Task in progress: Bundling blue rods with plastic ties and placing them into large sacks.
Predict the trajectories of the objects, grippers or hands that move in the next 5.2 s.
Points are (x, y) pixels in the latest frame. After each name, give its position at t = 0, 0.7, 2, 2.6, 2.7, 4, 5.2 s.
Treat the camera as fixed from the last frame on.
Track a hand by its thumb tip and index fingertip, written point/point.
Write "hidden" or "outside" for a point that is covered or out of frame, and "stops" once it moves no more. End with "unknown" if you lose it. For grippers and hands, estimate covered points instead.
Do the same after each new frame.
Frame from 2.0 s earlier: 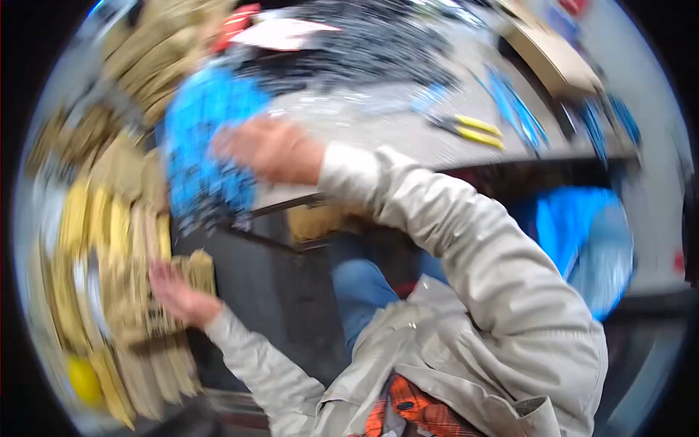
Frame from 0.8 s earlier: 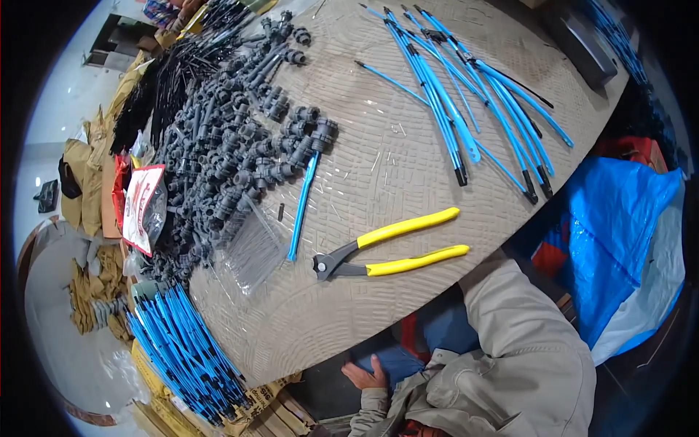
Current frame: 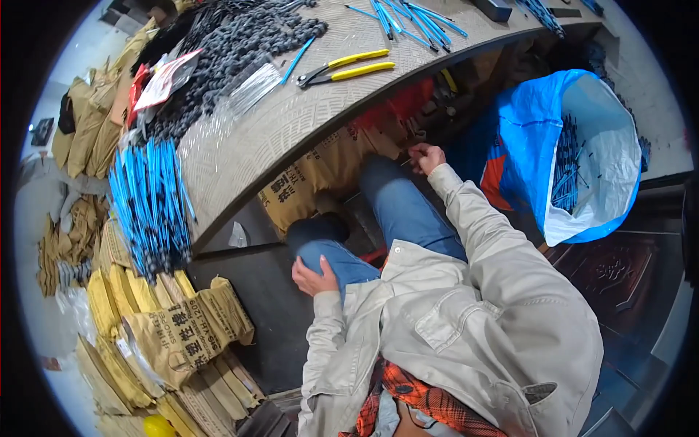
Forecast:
bundle of blue rods: (150, 208) (150, 208) (165, 197) (127, 188) (119, 181) (172, 131) (162, 222)
red plastic tie: (406, 162) (285, 287) (158, 192) (151, 224) (146, 221) (231, 65) (170, 84)
left hand: (323, 259)/(299, 256) (271, 325)/(272, 323) (130, 219)/(143, 225) (107, 248)/(110, 230) (97, 244)/(99, 224) (152, 175)/(156, 167) (178, 225)/(173, 232)
right hand: (412, 153)/(410, 153) (353, 218)/(346, 220) (190, 174)/(194, 181) (149, 168)/(149, 176) (141, 158)/(141, 166) (182, 80)/(178, 86) (143, 139)/(138, 152)

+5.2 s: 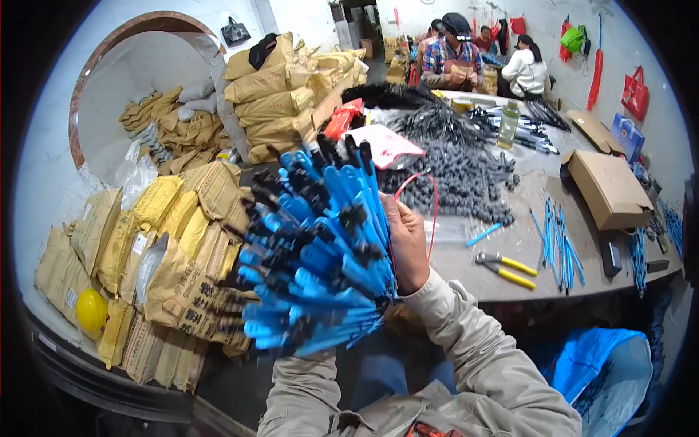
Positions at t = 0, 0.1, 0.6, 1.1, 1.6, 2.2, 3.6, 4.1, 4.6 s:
bundle of blue rods: (322, 251) (322, 298) outside (357, 429) (357, 421) (371, 412) (377, 416) (377, 406) (375, 416)
red plastic tie: (421, 177) (428, 198) (377, 373) (358, 319) (351, 351) (356, 352) (352, 352) (332, 349) (344, 348)
left hand: (321, 259)/(311, 259) (324, 311)/(314, 308) (342, 379)/(355, 370) (372, 367)/(392, 377) (372, 358)/(387, 374) (373, 358)/(385, 370) (376, 361)/(386, 372) (348, 357)/(363, 368) (329, 360)/(325, 383)
right hand: (389, 203)/(371, 200) (391, 246)/(372, 243) (374, 380)/(358, 379) (366, 359)/(364, 348) (390, 353)/(400, 358) (415, 343)/(406, 344) (372, 340)/(366, 339) (398, 330)/(388, 332) (425, 354)/(417, 357)

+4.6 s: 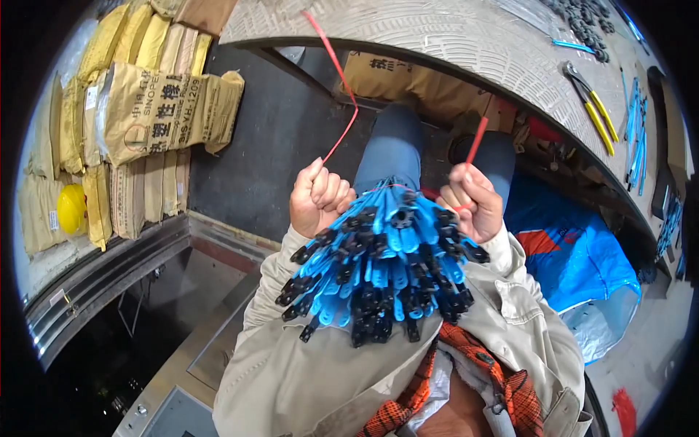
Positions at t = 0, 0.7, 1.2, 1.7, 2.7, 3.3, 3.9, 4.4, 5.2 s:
bundle of blue rods: (382, 257) (328, 156) (425, 157) (419, 226) (456, 207) (460, 200) (451, 210) (447, 202) (440, 198)
red plastic tie: (341, 140) (399, 139) (444, 171) (437, 244) (448, 181) (448, 195) (454, 206) (447, 198) (452, 185)
left hand: (318, 157)/(313, 195) (321, 143)/(339, 128) (390, 197)/(402, 188) (450, 228)/(451, 224) (439, 177)/(441, 177) (433, 165)/(425, 169) (453, 168)/(444, 179) (457, 168)/(447, 182) (457, 165)/(450, 182)
right hand: (468, 172)/(456, 174) (421, 168)/(415, 173) (445, 108)/(440, 112) (406, 155)/(400, 163) (455, 198)/(445, 201) (459, 236)/(450, 238) (495, 176)/(481, 175) (527, 260)/(541, 253) (460, 193)/(465, 197)

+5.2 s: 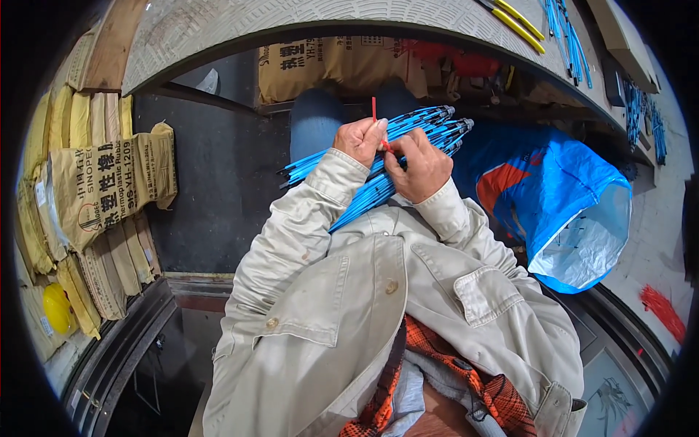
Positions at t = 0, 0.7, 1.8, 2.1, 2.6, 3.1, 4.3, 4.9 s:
bundle of blue rods: (377, 164) (375, 157) (412, 172) (395, 148) (378, 128) (369, 134) (353, 169) (365, 163)
red plastic tie: (384, 145) (381, 154) (383, 194) (382, 163) (349, 136) (343, 139) (351, 158) (355, 157)
left hand: (382, 124)/(382, 143) (372, 114)/(374, 133) (362, 155)/(381, 162) (352, 84)/(365, 91) (342, 77)/(340, 74) (343, 84)/(336, 86) (291, 107)/(278, 112) (347, 147)/(345, 146)
right hand: (395, 151)/(402, 153) (414, 176)/(417, 191) (407, 241)/(413, 249) (384, 194)/(387, 205) (358, 172)/(364, 177) (350, 172)/(360, 177) (356, 222)/(368, 218) (355, 221)/(367, 215)

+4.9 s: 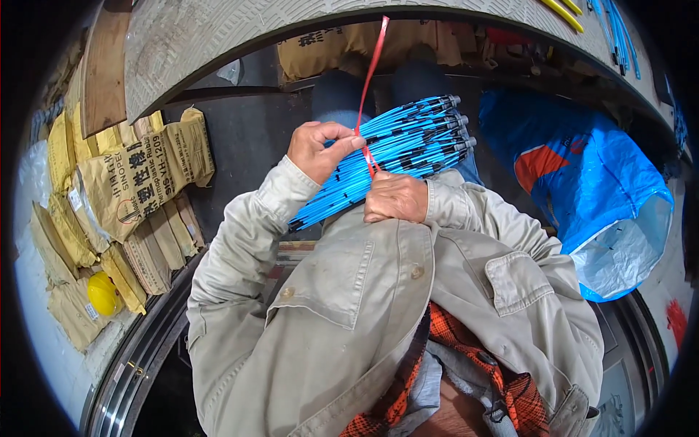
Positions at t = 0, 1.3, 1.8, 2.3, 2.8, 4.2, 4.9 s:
bundle of blue rods: (377, 158) (375, 168) (365, 176) (374, 164) (371, 169) (365, 174) (372, 173)
red plastic tie: (366, 153) (376, 165) (380, 176) (378, 170) stops
left hand: (357, 143)/(356, 139) (376, 154)/(378, 148) (375, 160)/(378, 152) (371, 159)/(377, 149) (370, 162)/(375, 126) (370, 148)/(369, 131) (364, 148)/(366, 146)
right hand: (366, 220)/(379, 213) (381, 207)/(391, 212) (366, 80)/(360, 73) (395, 178)/(391, 171) (391, 152)/(389, 149) (388, 149)/(387, 144) (378, 136)/(378, 133)

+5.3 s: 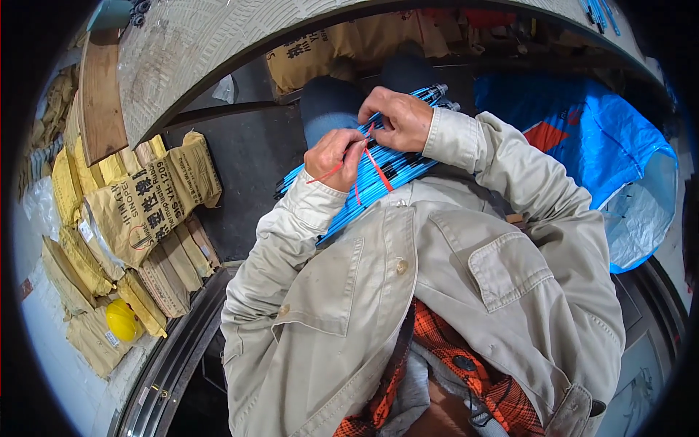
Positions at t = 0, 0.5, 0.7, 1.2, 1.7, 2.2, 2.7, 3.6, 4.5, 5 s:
bundle of blue rods: (371, 169) (371, 168) (370, 166) (366, 164) (363, 167) (339, 149) (324, 158) hidden (70, 218) (91, 163)
red plastic tie: (374, 164) (374, 163) (373, 159) (374, 161) (368, 156) (372, 129) (367, 147) (71, 76) (94, 256) (103, 171)
left hand: (361, 145)/(362, 142) (360, 148)/(367, 144) (352, 154)/(359, 149) (356, 156)/(361, 159) (307, 182)/(285, 151) (349, 206)/(347, 202) (323, 199)/(309, 181) unknown
right hand: (377, 127)/(376, 124) (382, 129)/(382, 127) (381, 126)/(383, 124) (380, 123)/(381, 122) (393, 172)/(375, 142) (400, 154)/(346, 114) (386, 186)/(343, 146) unknown

